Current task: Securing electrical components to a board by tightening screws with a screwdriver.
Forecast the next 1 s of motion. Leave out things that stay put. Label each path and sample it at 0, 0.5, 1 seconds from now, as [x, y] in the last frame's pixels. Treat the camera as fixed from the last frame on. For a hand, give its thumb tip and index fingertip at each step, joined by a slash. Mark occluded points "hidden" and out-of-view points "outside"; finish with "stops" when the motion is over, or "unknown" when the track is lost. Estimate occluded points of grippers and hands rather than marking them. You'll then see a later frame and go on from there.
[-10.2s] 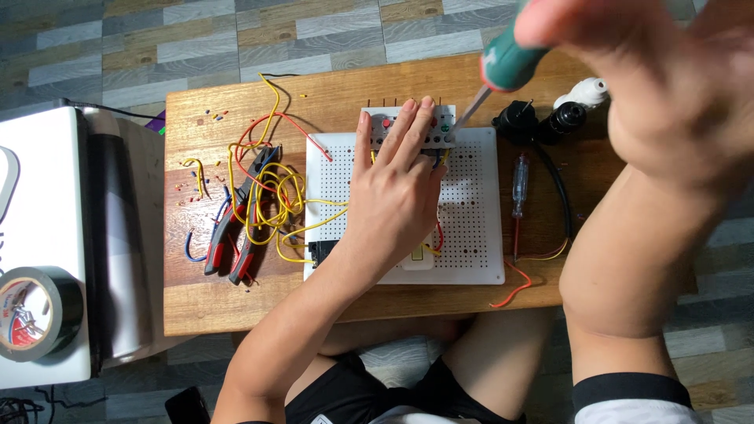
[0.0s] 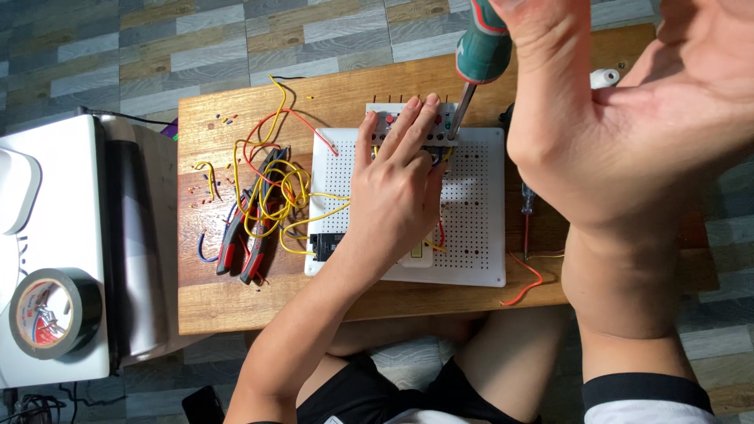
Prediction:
left hand: [437, 168]/[428, 179] [419, 181]/[415, 176] [441, 329]/[446, 311]

